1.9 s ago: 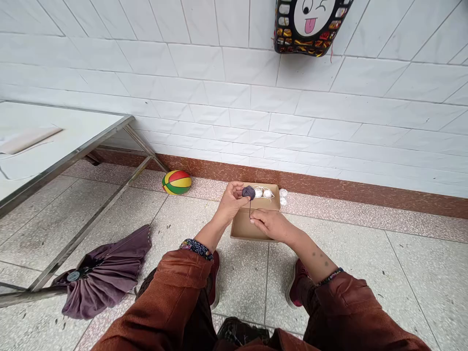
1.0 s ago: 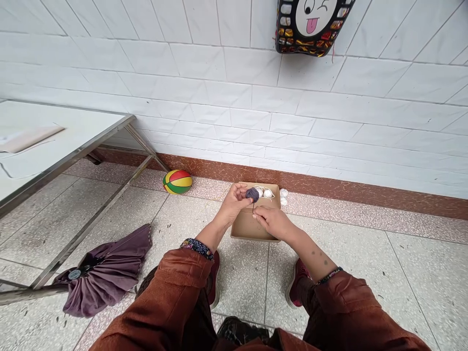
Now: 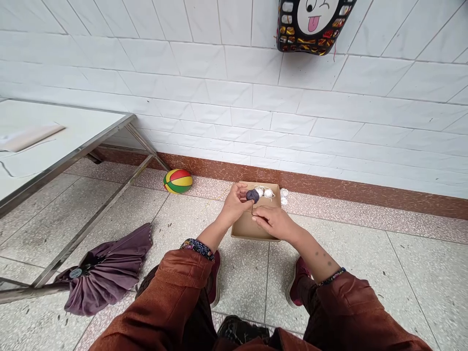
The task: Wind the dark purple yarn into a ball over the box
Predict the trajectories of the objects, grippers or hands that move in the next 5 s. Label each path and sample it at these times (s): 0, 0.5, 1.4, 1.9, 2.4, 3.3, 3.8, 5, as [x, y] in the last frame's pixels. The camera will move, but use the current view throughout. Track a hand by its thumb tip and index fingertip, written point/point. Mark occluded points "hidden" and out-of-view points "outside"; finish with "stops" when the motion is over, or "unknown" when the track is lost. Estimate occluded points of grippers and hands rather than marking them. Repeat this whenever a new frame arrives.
dark purple yarn ball: [252, 196] [261, 199] [258, 197] [255, 199] [256, 195] [256, 196] [263, 207] [255, 195]
left hand: [256, 203]/[247, 188] [262, 207]/[255, 187] [258, 204]/[252, 187] [260, 208]/[252, 189] [257, 201]/[250, 185] [257, 200]/[251, 185] [264, 215]/[261, 195] [254, 197]/[251, 185]
right hand: [254, 218]/[254, 222] [267, 197]/[266, 203] [266, 199]/[265, 204] [260, 207]/[261, 213] [260, 206]/[260, 211] [260, 209]/[259, 212] [268, 198]/[266, 203] [261, 204]/[261, 209]

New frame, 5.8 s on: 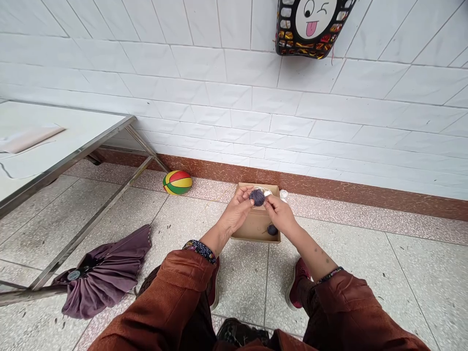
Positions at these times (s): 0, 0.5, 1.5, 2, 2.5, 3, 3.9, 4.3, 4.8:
dark purple yarn ball: [257, 197] [256, 196] [254, 197] [256, 198] [265, 206] [257, 199] [256, 197] stops
left hand: [256, 201]/[253, 188] [256, 199]/[250, 188] [254, 200]/[253, 191] [261, 204]/[257, 193] [263, 208]/[267, 194] [258, 203]/[256, 191] [256, 200]/[253, 193] [256, 202]/[247, 188] [254, 201]/[250, 185]
right hand: [264, 202]/[263, 207] [255, 213]/[253, 215] [264, 203]/[264, 208] [261, 208]/[260, 210] [269, 197]/[269, 203] [262, 206]/[263, 210] [264, 202]/[263, 208] [258, 212]/[257, 215] [262, 203]/[260, 207]

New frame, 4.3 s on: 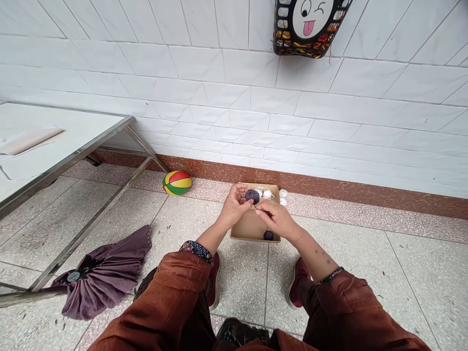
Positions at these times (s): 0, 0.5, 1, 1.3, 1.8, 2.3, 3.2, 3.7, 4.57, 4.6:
dark purple yarn ball: [252, 196] [253, 195] [257, 202] [261, 204] [254, 199] [257, 200] [258, 199] [254, 198] stops
left hand: [255, 201]/[246, 188] [253, 200]/[249, 184] [260, 210]/[255, 192] [259, 211]/[257, 193] [257, 207]/[252, 191] stops
right hand: [257, 211]/[256, 215] [261, 202]/[259, 207] [266, 201]/[265, 205] [268, 197]/[267, 202] [258, 208]/[256, 211] [264, 201]/[263, 205] [265, 202]/[265, 206] [261, 206]/[260, 209] [256, 211]/[256, 215] [259, 207]/[258, 211]

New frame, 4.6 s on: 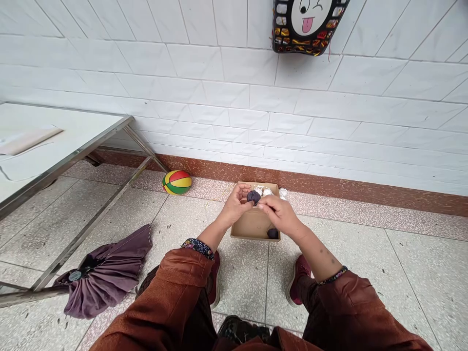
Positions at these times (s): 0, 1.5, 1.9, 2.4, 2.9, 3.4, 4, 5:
left hand: [256, 204]/[250, 189] [255, 198]/[249, 185] [254, 200]/[247, 186] [251, 196]/[248, 184] [262, 210]/[257, 192] [254, 198]/[250, 187] [266, 207]/[262, 197] [253, 198]/[252, 189]
right hand: [259, 205]/[258, 210] [257, 207]/[255, 209] [255, 210]/[255, 216] [259, 204]/[257, 208] [265, 198]/[264, 202] [259, 206]/[257, 210] [265, 199]/[264, 202] [260, 204]/[256, 205]

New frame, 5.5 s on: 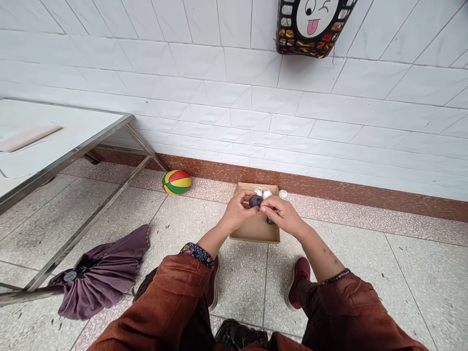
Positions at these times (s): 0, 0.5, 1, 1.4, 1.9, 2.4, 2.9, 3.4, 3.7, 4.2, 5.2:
dark purple yarn ball: [256, 202] [253, 197] [256, 202] [255, 197] [252, 194] [261, 189] [256, 191] [262, 194] [254, 185] [267, 202] [264, 201]
left hand: [261, 209]/[255, 196] [253, 200]/[251, 190] [261, 210]/[254, 191] [256, 201]/[250, 188] [256, 201]/[248, 186] [261, 194]/[254, 176] [262, 199]/[253, 182] [262, 198]/[257, 181] [254, 187]/[246, 178] [269, 208]/[264, 190] [266, 205]/[260, 190]
right hand: [261, 207]/[263, 213] [259, 206]/[257, 210] [264, 203]/[263, 209] [261, 203]/[261, 208] [252, 213]/[253, 219] [267, 190]/[265, 195] [261, 200]/[260, 203] [271, 189]/[270, 194] [256, 205]/[255, 209] [278, 187]/[276, 191] [271, 193]/[268, 198]

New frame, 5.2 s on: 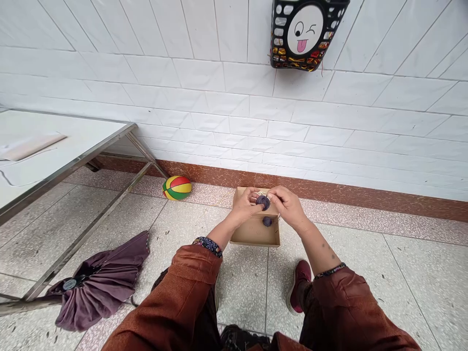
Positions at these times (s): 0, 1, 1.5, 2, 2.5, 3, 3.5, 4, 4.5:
dark purple yarn ball: [263, 203] [263, 203] [254, 188] [265, 206] [254, 193] [267, 206] [250, 188] [266, 205] [253, 190]
left hand: [265, 207]/[259, 193] [266, 209]/[259, 191] [253, 190]/[248, 183] [265, 211]/[261, 195] [256, 195]/[253, 187] [266, 212]/[265, 194] [251, 191]/[251, 183] [265, 205]/[269, 190] [253, 191]/[256, 181]
right hand: [269, 194]/[267, 199] [268, 194]/[266, 199] [259, 206]/[258, 210] [270, 193]/[267, 197] [256, 210]/[255, 213] [270, 193]/[268, 198] [254, 212]/[255, 216] [272, 192]/[271, 198] [263, 202]/[261, 205]

